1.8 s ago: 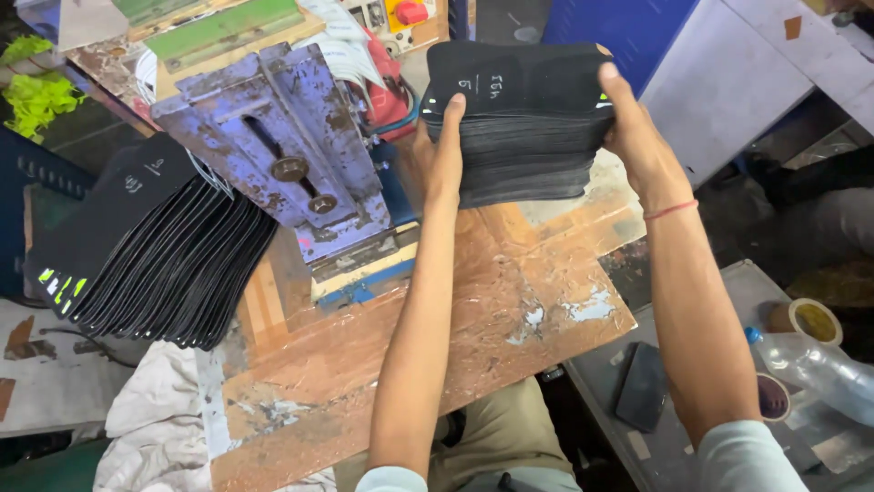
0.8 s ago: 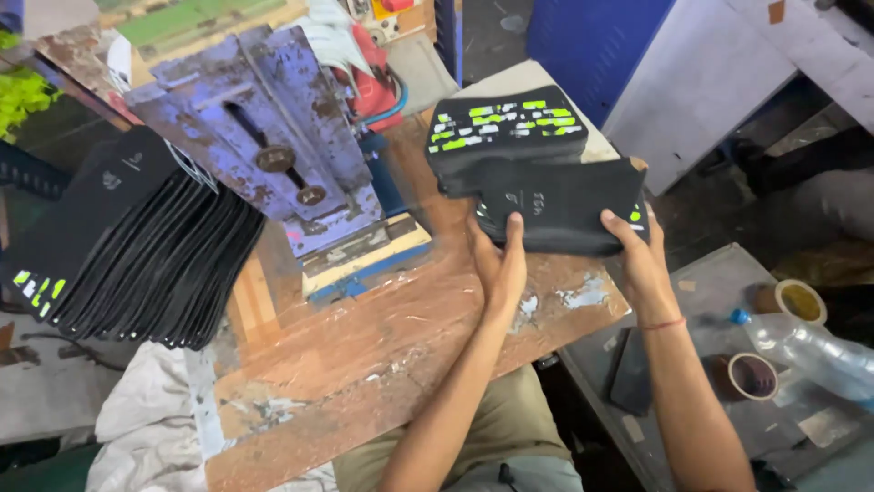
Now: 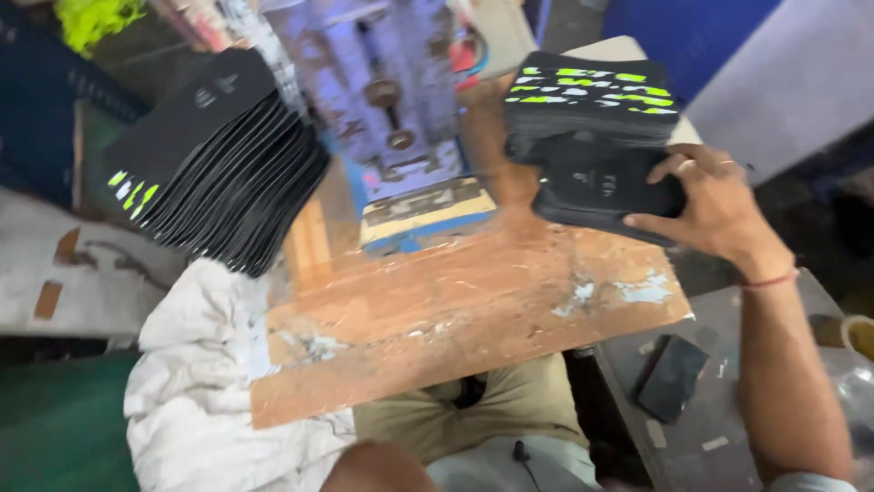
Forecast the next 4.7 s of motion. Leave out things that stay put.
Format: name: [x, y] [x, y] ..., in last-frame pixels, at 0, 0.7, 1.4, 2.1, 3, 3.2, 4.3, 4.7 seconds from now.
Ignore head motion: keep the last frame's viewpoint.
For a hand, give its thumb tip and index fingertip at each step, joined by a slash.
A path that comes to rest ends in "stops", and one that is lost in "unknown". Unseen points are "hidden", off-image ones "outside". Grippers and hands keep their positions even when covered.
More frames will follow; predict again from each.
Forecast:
black fabric panel with handwritten numbers: [610, 180] [655, 111] hidden hidden hidden hidden hidden hidden
black panel with neon and white print: hidden [567, 201] [567, 201] [559, 236] [415, 241] [413, 241] [421, 237] [429, 234]
left hand: [593, 421]/[604, 349] [357, 329]/[352, 301] [345, 316]/[333, 301] [349, 324]/[337, 311] [356, 267]/[360, 246] [356, 265]/[360, 247] [372, 264]/[360, 235] [370, 262]/[362, 238]
right hand: [632, 221]/[658, 176] [706, 131]/[705, 130] unknown

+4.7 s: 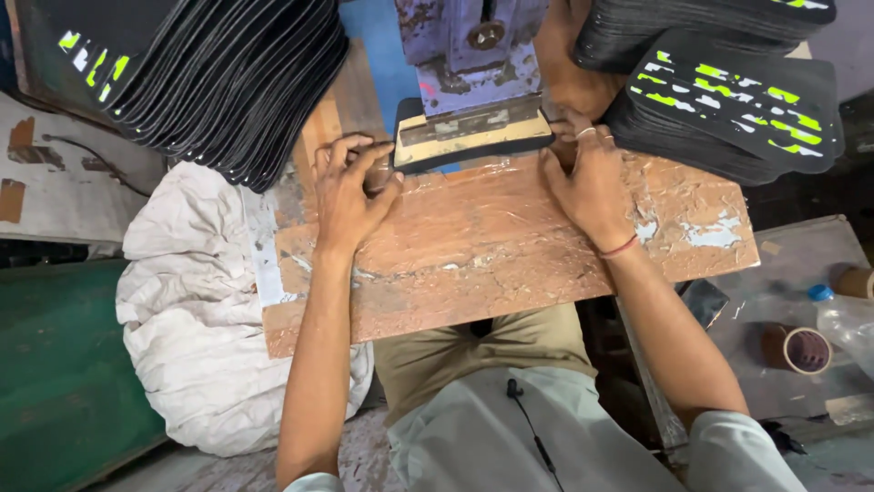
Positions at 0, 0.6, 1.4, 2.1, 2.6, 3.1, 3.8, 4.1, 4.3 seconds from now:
black panel with neon and white print: [731, 101] [731, 101] [731, 101] [731, 77] [536, 233] [539, 229] [538, 219] stops
left hand: [398, 180]/[390, 149] [394, 179]/[388, 143] [652, 190]/[603, 142] [564, 334]/[562, 306] [446, 266]/[439, 244] [511, 326]/[507, 303] [403, 206]/[359, 172] [419, 160]/[397, 121] [419, 156]/[411, 134]
right hand: [547, 153]/[564, 110] [548, 154]/[565, 113] [841, 141]/[864, 117] [716, 124]/[774, 75] [581, 259]/[575, 223] [500, 331]/[483, 316] [505, 270]/[508, 232] [497, 270]/[500, 233] [494, 283]/[496, 236]

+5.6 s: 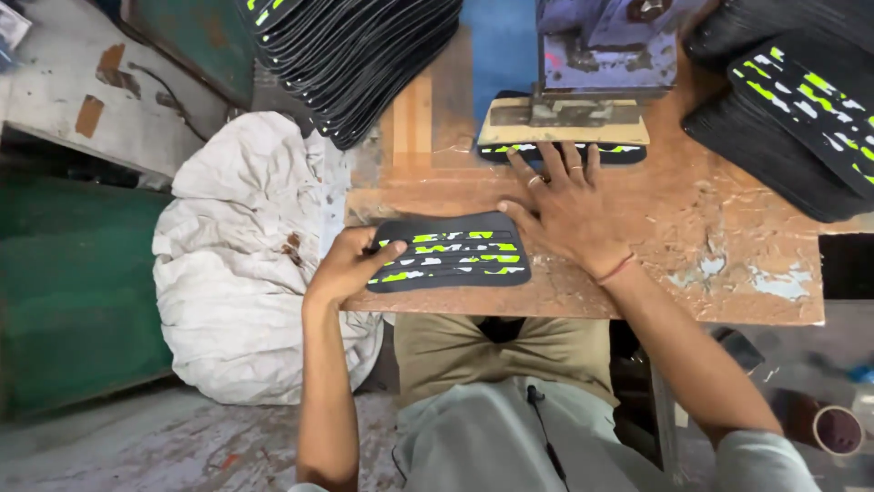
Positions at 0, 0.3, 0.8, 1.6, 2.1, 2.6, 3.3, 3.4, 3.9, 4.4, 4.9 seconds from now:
black panel with neon and white print: [448, 253] [449, 252] [441, 256] [409, 195] [411, 196] [401, 186] [401, 186] [401, 186] [401, 186] [401, 186] hidden
black panel with neon and white print: [561, 149] [563, 154] [557, 164] [557, 164] [557, 164] [557, 164] [449, 269] [461, 267] [461, 261] [458, 256] [392, 197]
black panel with neon and white print: [813, 107] [813, 107] [813, 107] [646, 233] [616, 238] [604, 244] [628, 177] [589, 153] [564, 151] [566, 157] [566, 157]
black panel with neon and white print: hidden hidden hidden [842, 107] [842, 107] [842, 107] [842, 107] [842, 107] [842, 107] [842, 107] [758, 150]
left hand: [404, 246]/[403, 251] [404, 246]/[408, 243] [383, 247]/[394, 257] [356, 215]/[345, 189] [367, 217]/[353, 194] [490, 165]/[458, 127] [397, 290]/[392, 285] [411, 278]/[401, 283] [411, 267]/[412, 262] [405, 269]/[401, 264] [353, 225]/[343, 206]
right hand: [501, 204]/[513, 152] [504, 205]/[509, 162] [552, 281]/[561, 240] [667, 273]/[678, 236] [587, 275]/[605, 246] [582, 262]/[597, 250] [550, 237]/[590, 177] [531, 206]/[563, 145] [508, 225]/[518, 170] [557, 278]/[569, 233] [757, 189]/[777, 145]

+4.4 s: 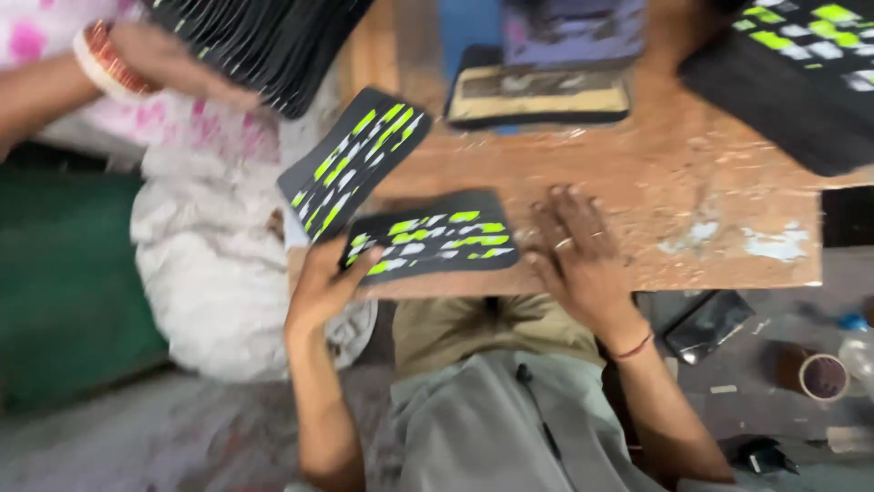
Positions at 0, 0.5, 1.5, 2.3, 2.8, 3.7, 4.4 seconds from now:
black panel with neon and white print: [430, 238] [354, 178] [328, 155] [328, 155] [328, 155] hidden hidden
black panel with neon and white print: [538, 118] [538, 118] [538, 118] [420, 250] [354, 179] [343, 109] [332, 102]
black panel with neon and white print: [813, 34] [746, 107] [574, 209] [531, 126] [539, 113] stops
black panel with neon and white print: hidden [821, 52] [821, 52] [821, 52] [821, 52] [703, 147] [592, 196]
left hand: [376, 254]/[373, 248] [317, 210]/[305, 190] [474, 127]/[453, 85] [375, 267]/[377, 260] [317, 222]/[306, 217] [354, 161]/[307, 113] [464, 145]/[435, 98]
right hand: [536, 254]/[546, 206] [744, 149]/[767, 99] [539, 245]/[553, 211] [468, 192]/[480, 131] [515, 241]/[522, 185] [681, 193]/[680, 145] [553, 242]/[573, 200]

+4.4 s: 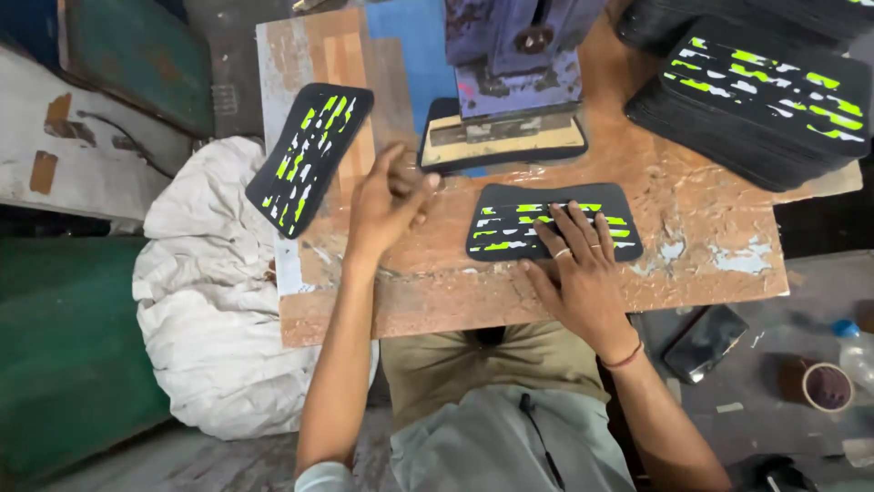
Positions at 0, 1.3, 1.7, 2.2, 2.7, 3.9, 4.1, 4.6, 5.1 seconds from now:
black panel with neon and white print: [504, 157] [401, 289] [402, 291] [403, 287] [406, 281] [310, 167] stops
black panel with neon and white print: [553, 224] [501, 158] [500, 159] [504, 160] [504, 160] [504, 160] [504, 160] [411, 252] [409, 280]
black panel with neon and white print: [767, 85] [767, 85] [767, 85] [767, 85] [767, 85] [551, 236] [546, 236] [583, 224] [498, 163]
left hand: [434, 187]/[404, 148] [363, 286]/[364, 284] [361, 285]/[366, 285] [358, 288]/[364, 283] [357, 286]/[357, 272] [411, 200]/[373, 158] [439, 173]/[412, 128] [363, 290]/[361, 256] [362, 294]/[360, 296]
right hand: [526, 269]/[539, 228] [445, 225]/[449, 166] [426, 224]/[436, 175] [491, 275]/[495, 224] [512, 282]/[517, 233] [517, 266]/[531, 227] [515, 269]/[527, 231] [511, 304]/[532, 241] [433, 221]/[442, 169]

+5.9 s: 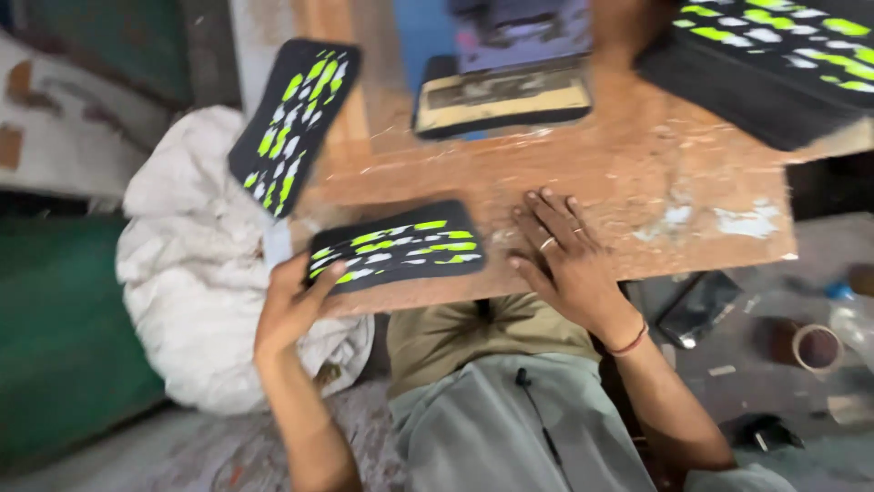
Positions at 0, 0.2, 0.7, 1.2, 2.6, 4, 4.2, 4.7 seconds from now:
black panel with neon and white print: [396, 247] [292, 160] [301, 117] [293, 126] stops
black panel with neon and white print: [503, 122] [503, 122] [503, 122] [503, 122] [390, 232] [393, 228] [392, 235] [378, 231]
black panel with neon and white print: [781, 34] [803, 22] [579, 204] [567, 186] [515, 119] [496, 116] stops
left hand: [340, 269]/[335, 269] [262, 215]/[257, 215] [321, 202]/[282, 170] [419, 146]/[361, 86] [295, 212]/[343, 230] [348, 250]/[352, 245] [345, 253]/[350, 246] [325, 253]/[323, 241]
right hand: [526, 254]/[529, 208] [708, 112]/[797, 48] [543, 251]/[564, 198] [531, 224]/[546, 185] [442, 181]/[449, 120] [484, 225]/[482, 172] [503, 253]/[504, 205] [595, 204]/[613, 158]

